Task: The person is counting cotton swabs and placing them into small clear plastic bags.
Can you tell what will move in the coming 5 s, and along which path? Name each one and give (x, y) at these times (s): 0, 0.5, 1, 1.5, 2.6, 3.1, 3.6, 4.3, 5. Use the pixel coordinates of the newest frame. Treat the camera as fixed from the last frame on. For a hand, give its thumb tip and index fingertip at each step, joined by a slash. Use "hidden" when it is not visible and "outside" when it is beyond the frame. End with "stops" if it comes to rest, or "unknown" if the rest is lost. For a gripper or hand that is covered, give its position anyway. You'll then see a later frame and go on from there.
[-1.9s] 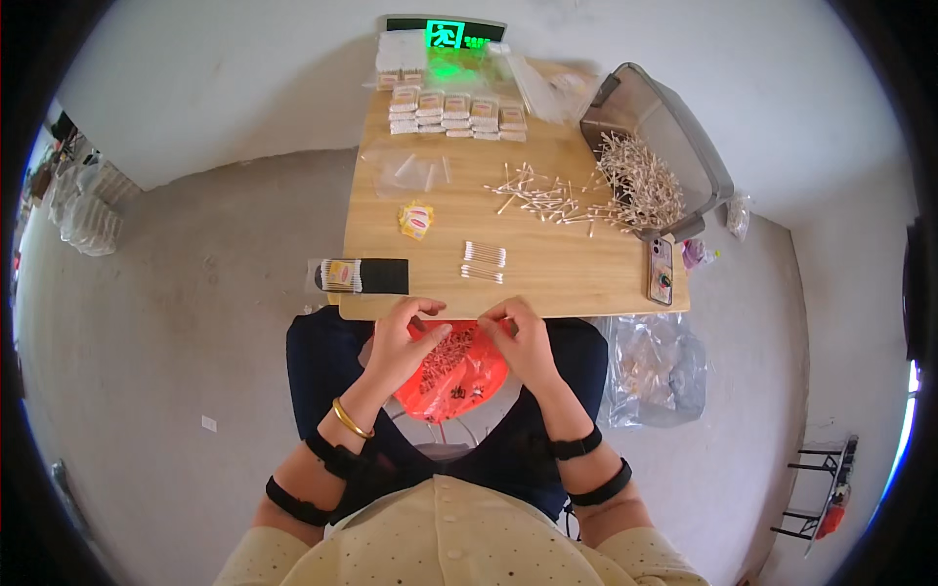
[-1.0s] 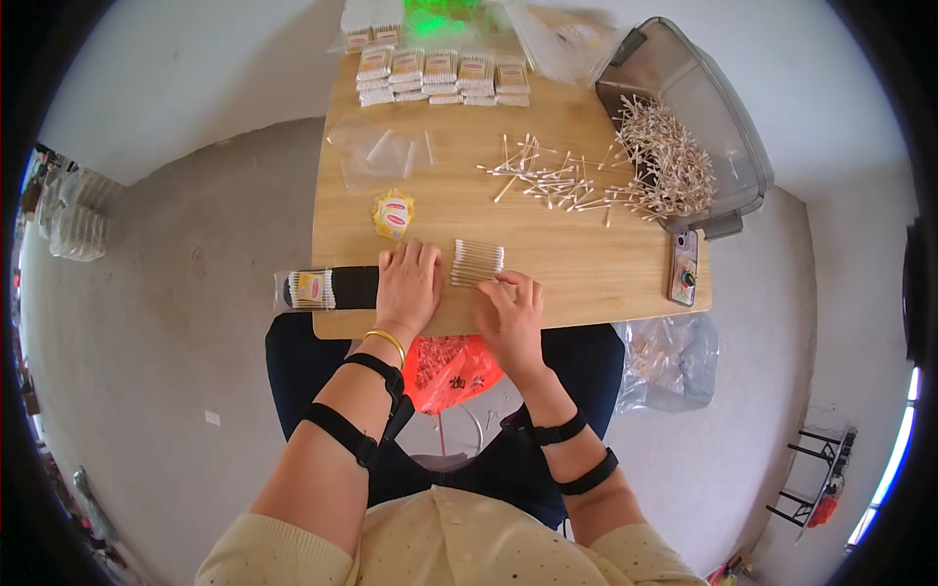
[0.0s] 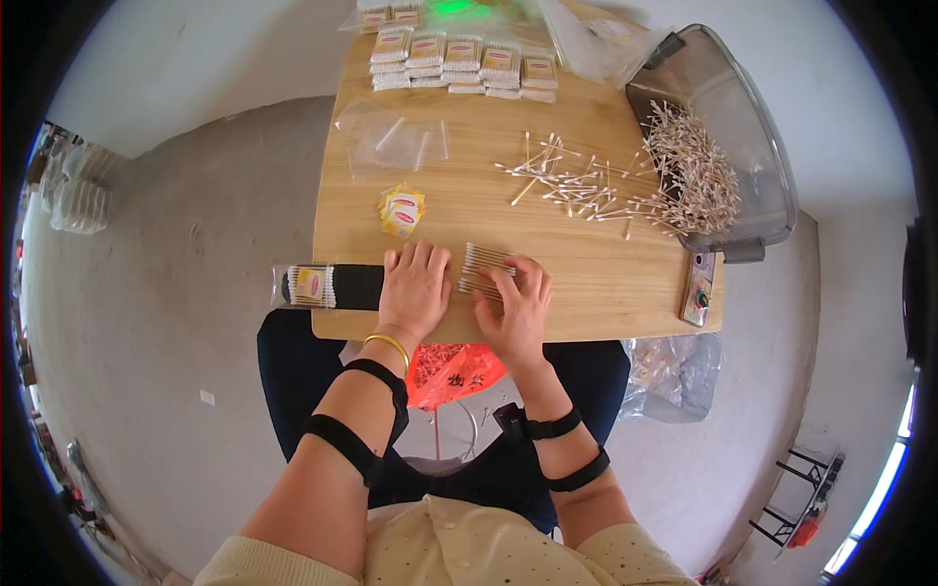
bunch of wooden cotton swabs: (485, 268) (483, 269) (483, 268) (484, 268) (483, 275) (485, 274) (370, 282) (343, 280) hidden
left hand: (442, 277)/(442, 266) (443, 278)/(444, 265) (442, 277)/(442, 266) (443, 278)/(442, 265) (492, 307)/(462, 239) (356, 264)/(325, 224) (296, 243)/(304, 262) (292, 242)/(308, 261) (291, 248)/(296, 264)
right hand: (479, 295)/(487, 273) (482, 287)/(489, 268) (487, 277)/(491, 261) (489, 272)/(494, 253) (469, 297)/(508, 252) (458, 293)/(499, 246) (364, 301)/(387, 249) (327, 306)/(350, 252) (308, 317)/(342, 257)

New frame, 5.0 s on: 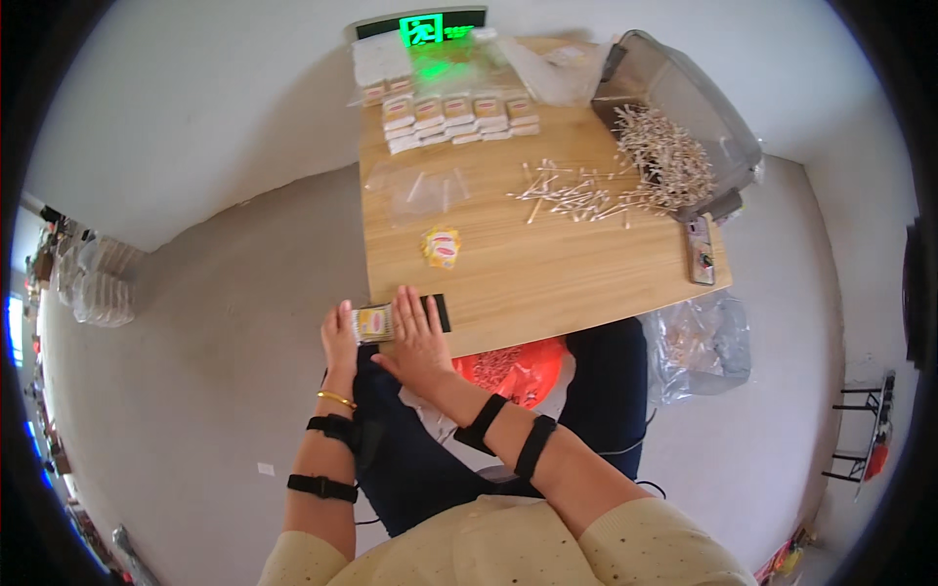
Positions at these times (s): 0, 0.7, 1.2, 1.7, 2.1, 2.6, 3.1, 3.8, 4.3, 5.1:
bunch of wooden cotton swabs: hidden (553, 192) (545, 193) (544, 208) (533, 227) (518, 244) (532, 246) (523, 254) (520, 257) (515, 263)
left hand: (344, 300)/(349, 316) (532, 291)/(524, 249) (522, 215)/(525, 189) (508, 231)/(518, 226) (507, 265)/(518, 255) (511, 260)/(513, 207) (528, 263)/(535, 221) (514, 281)/(521, 243) (527, 290)/(513, 240) (531, 316)/(521, 261)
right hand: (373, 356)/(395, 298) (557, 238)/(568, 214) (553, 218)/(550, 194) (581, 214)/(584, 204) (541, 192)/(557, 184) (529, 232)/(525, 222) (551, 260)/(555, 249) (532, 244)/(532, 239) (542, 230)/(535, 220) (563, 243)/(563, 232)

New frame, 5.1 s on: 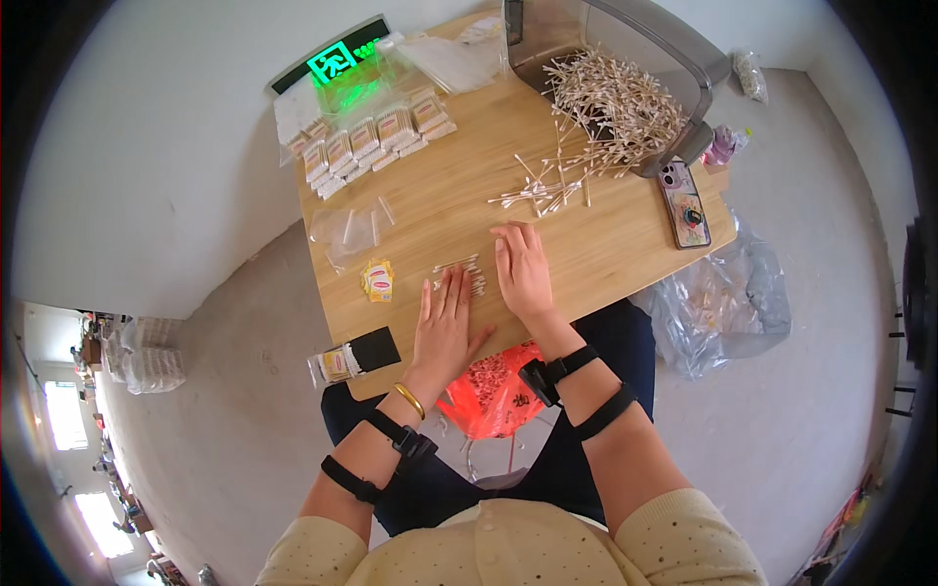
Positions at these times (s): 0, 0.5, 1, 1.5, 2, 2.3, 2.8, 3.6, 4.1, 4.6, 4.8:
left hand: (491, 326)/(464, 273) (489, 309)/(457, 262) (479, 299)/(447, 254) (471, 299)/(430, 261) (442, 323)/(426, 288) (444, 325)/(432, 298) (452, 326)/(438, 300) stops
right hand: (499, 243)/(497, 231) (497, 243)/(497, 231) (498, 243)/(498, 231) (456, 268)/(456, 229) (502, 296)/(494, 270) (485, 318)/(472, 302) (483, 312)/(472, 296) (475, 296)/(465, 281) (474, 285)/(466, 274) (471, 281)/(464, 273) (471, 277)/(464, 268)

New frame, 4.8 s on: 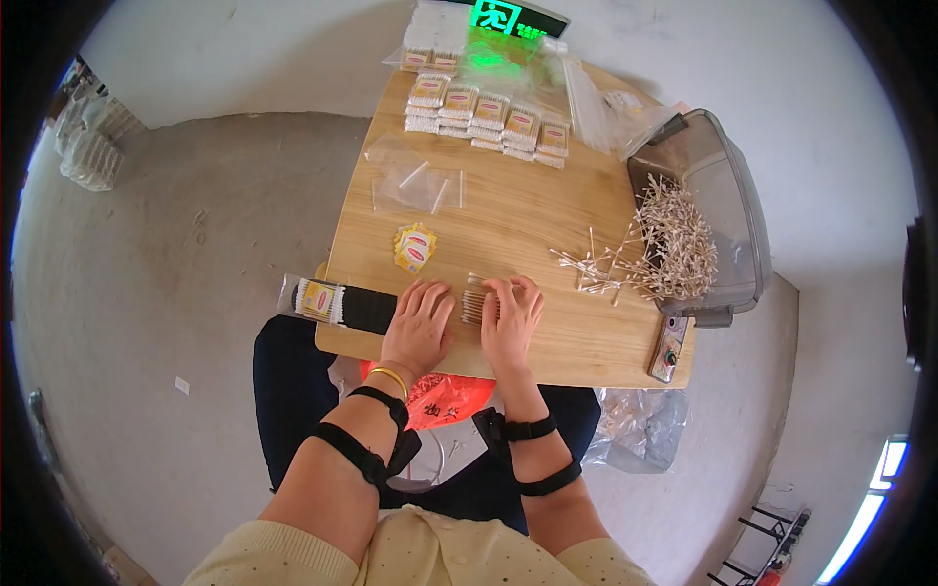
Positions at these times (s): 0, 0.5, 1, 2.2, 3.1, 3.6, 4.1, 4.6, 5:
bunch of wooden cotton swabs: (482, 300) (480, 308) (481, 306) (480, 308) (480, 308) (487, 311) (476, 307) (479, 308) (385, 305)
left hand: (441, 328)/(453, 299) (444, 328)/(451, 299) (475, 333)/(451, 274) (447, 314)/(444, 272) (461, 336)/(460, 290) (490, 309)/(490, 261) (471, 331)/(452, 273) (429, 323)/(411, 272) (287, 265)/(273, 257)
right hand: (489, 297)/(489, 285) (488, 306)/(486, 286) (466, 331)/(503, 287) (509, 347)/(538, 314) (486, 321)/(508, 282) (467, 333)/(506, 289) (457, 327)/(496, 287) (452, 323)/(494, 284) (374, 320)/(408, 277)

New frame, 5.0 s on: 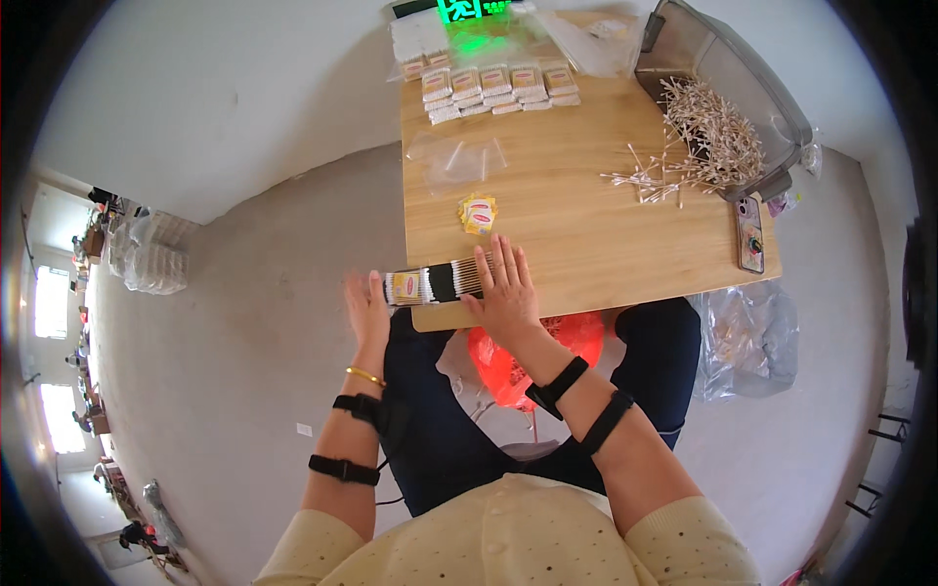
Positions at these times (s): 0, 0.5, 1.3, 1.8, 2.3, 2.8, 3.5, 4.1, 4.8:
bunch of wooden cotton swabs: (471, 275) (452, 281) (435, 283) (435, 284) hidden hidden hidden hidden hidden
bunch of wooden cotton swabs: hidden hidden hidden hidden hidden hidden (659, 191) (595, 228) (568, 249)
left hand: (372, 272)/(358, 273) (388, 260)/(406, 278) (386, 259)/(402, 280) (386, 260)/(396, 278) (382, 261)/(397, 281) (390, 263)/(397, 280) (402, 268)/(405, 269) (567, 296)/(567, 268) (516, 261)/(518, 255)
right hand: (465, 295)/(484, 246) (450, 300)/(462, 254) (426, 308)/(446, 255) (431, 314)/(451, 256) (419, 315)/(435, 261) (414, 316)/(436, 261) (652, 219)/(657, 192) (605, 236)/(606, 230) (597, 256)/(597, 248)

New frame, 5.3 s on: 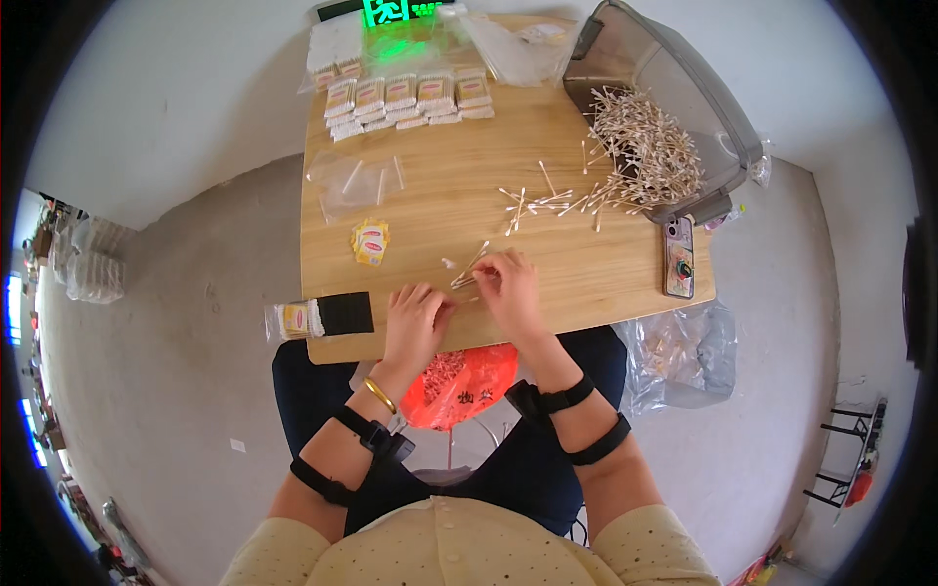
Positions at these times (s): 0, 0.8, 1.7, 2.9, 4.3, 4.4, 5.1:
left hand: (448, 309)/(447, 306) (460, 314)/(464, 298) (463, 312)/(453, 289) (481, 317)/(467, 264) (483, 317)/(468, 266) (483, 317)/(468, 266) (482, 312)/(469, 255)
right hand: (477, 276)/(480, 271) (514, 281)/(514, 277) (492, 280)/(485, 272) (515, 228)/(525, 230) (511, 202)/(514, 203) (505, 205)/(509, 205) (533, 265)/(528, 256)

